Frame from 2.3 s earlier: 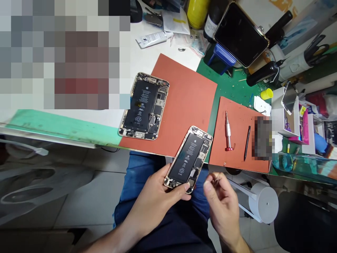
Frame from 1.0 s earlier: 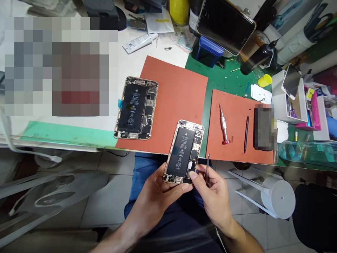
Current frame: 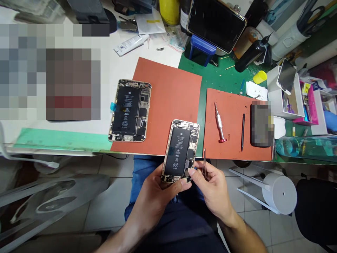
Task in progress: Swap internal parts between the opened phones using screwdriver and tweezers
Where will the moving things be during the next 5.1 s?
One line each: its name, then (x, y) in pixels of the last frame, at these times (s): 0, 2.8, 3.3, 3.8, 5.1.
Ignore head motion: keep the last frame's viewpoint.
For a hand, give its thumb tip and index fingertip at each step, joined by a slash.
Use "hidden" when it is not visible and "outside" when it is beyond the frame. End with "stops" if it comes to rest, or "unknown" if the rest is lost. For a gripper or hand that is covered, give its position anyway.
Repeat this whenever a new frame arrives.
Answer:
opened phone with pale frame: (181, 152) (175, 131) stops
metal tweezers: (204, 164) (229, 135) stops
silver screwdriver with red cap: (219, 124) (264, 134) (262, 116) (238, 152) (220, 173)
right hand: (190, 168)/(187, 171) (259, 128)/(288, 119) (267, 113)/(280, 108) (246, 150)/(257, 138) (223, 174)/(236, 160)

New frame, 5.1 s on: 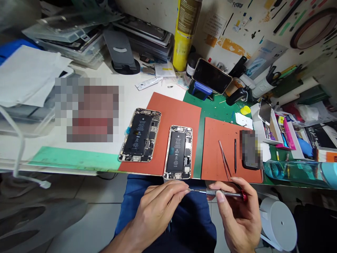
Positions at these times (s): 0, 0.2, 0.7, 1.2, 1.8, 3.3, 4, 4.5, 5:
silver screwdriver with red cap: (219, 193) (219, 193) (219, 193) (219, 194) (220, 187) (212, 188) (203, 185) (198, 181) (201, 181)
left hand: (183, 189)/(187, 191) (182, 189)/(187, 191) (182, 191)/(189, 190) (184, 190)/(190, 190) (172, 194)/(181, 188) (176, 186)/(184, 187) (177, 188)/(183, 188) (176, 188)/(183, 187) (176, 186)/(183, 184)
right hand: (221, 194)/(231, 181) (221, 195)/(232, 182) (221, 196)/(230, 181) (220, 197)/(231, 180) (220, 192)/(233, 175) (210, 195)/(217, 175) (202, 188)/(195, 181) (203, 185)/(195, 181) (202, 182)/(196, 186)

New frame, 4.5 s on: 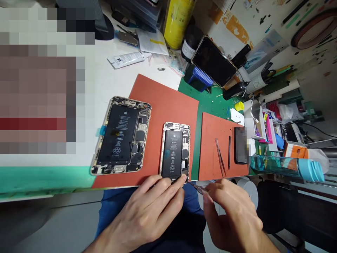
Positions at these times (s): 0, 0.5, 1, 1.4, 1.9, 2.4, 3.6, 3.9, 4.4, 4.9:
silver screwdriver with red cap: (204, 192) (207, 191) (204, 190) (202, 190) (204, 190) (230, 168) (197, 163) stops
left hand: (175, 198)/(182, 194) (176, 196)/(183, 192) (177, 196)/(183, 191) (177, 197)/(182, 192) (175, 194)/(183, 190) (175, 191)/(184, 187) (175, 186)/(184, 171) (177, 162)/(181, 166) (175, 162)/(178, 169) (176, 161)/(178, 171)
right hand: (208, 194)/(203, 195) (207, 191)/(202, 198) (206, 189)/(203, 197) (206, 190)/(204, 201) (208, 190)/(205, 197) (225, 170)/(221, 164) (187, 161)/(188, 163) stops

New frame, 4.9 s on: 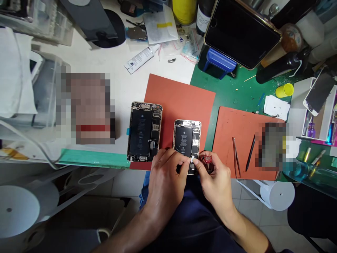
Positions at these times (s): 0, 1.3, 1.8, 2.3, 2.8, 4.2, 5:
left hand: (185, 157)/(186, 167) (190, 175)/(194, 164) (191, 173)/(193, 161) (192, 174)/(193, 161) (191, 173)/(194, 162) (191, 173)/(194, 161) (178, 174)/(191, 168)

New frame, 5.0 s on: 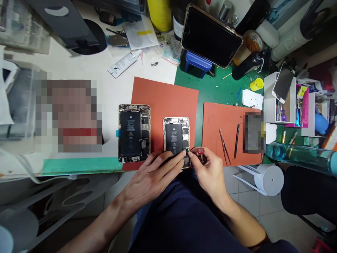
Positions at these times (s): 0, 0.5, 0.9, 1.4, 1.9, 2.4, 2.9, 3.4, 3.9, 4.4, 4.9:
silver screwdriver with red cap: (197, 153) (197, 156) (209, 158) (278, 145) (258, 125) (257, 128) (233, 159) (207, 177) (206, 175) (207, 180) (216, 187)
left hand: (172, 171)/(184, 163) (169, 169)/(185, 163) (170, 169)/(184, 163) (167, 170)/(188, 164) (167, 171)/(188, 165) (172, 174)/(188, 164) (178, 172)/(189, 163) (182, 175)/(187, 165) (180, 172)/(186, 165) (179, 172)/(187, 164) (175, 169)/(187, 164)
right hand: (191, 152)/(189, 156) (191, 158)/(190, 159) (206, 157)/(200, 166) (279, 139)/(276, 139) (255, 121)/(270, 121) (253, 123)/(268, 123) (232, 158)/(247, 151) (206, 179)/(217, 169) (203, 178)/(214, 169) (202, 182)/(213, 173) (206, 187)/(218, 180)

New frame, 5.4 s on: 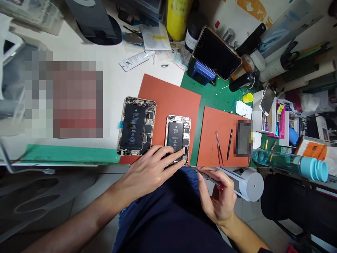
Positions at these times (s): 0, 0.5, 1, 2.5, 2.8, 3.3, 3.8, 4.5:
silver screwdriver with red cap: (209, 179) (207, 178) (199, 176) (214, 177) (249, 162) (247, 136) (232, 152) (201, 163)
left hand: (171, 165)/(185, 162) (172, 165)/(185, 162) (172, 166)/(184, 161) (171, 165)/(185, 160) (174, 165)/(185, 160) (174, 166)/(185, 160) (179, 165)/(183, 159) (175, 164)/(175, 166)
right hand: (200, 180)/(210, 171) (199, 180)/(208, 169) (195, 176)/(192, 174) (210, 174)/(212, 174) (246, 161)/(260, 159) (245, 134)/(252, 134) (230, 147)/(237, 146) (202, 159)/(208, 159)

